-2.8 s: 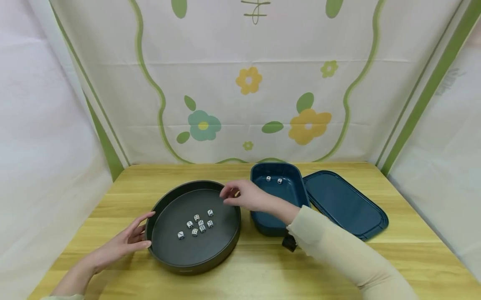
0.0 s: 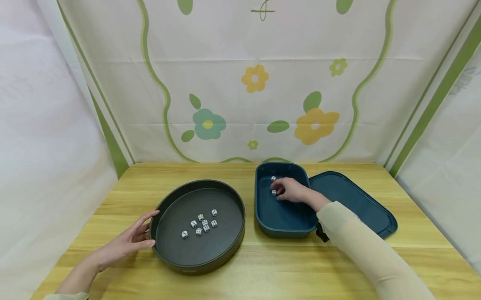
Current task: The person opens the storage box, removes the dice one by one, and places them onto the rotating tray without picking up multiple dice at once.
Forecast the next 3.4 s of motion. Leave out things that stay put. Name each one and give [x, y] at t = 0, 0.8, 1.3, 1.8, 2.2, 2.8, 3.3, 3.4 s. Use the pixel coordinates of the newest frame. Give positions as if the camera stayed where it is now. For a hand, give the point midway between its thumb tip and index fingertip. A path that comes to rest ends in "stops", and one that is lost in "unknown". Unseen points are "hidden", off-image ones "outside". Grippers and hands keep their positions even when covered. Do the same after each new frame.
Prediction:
small white die: [274, 193] [272, 194] [256, 190] [235, 201] [214, 220] [215, 240] stops
right hand: [274, 195] [271, 196] [256, 193] [234, 205] [212, 223] [205, 229] [222, 213] [229, 208]

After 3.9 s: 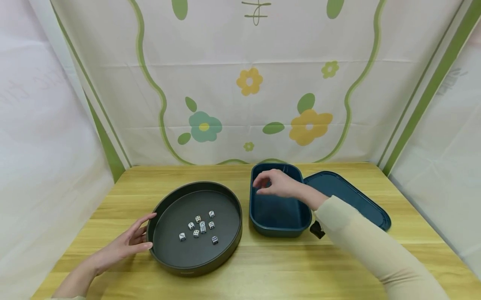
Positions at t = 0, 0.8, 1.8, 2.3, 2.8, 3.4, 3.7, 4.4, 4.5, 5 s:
small white die: hidden [269, 179] [269, 193] [267, 198] [264, 198] [258, 200] [248, 205] [219, 220] [215, 222] [210, 233]
right hand: [255, 192] [270, 181] [268, 193] [268, 200] [265, 201] [258, 203] [247, 208] [217, 225] [214, 227] [207, 232]

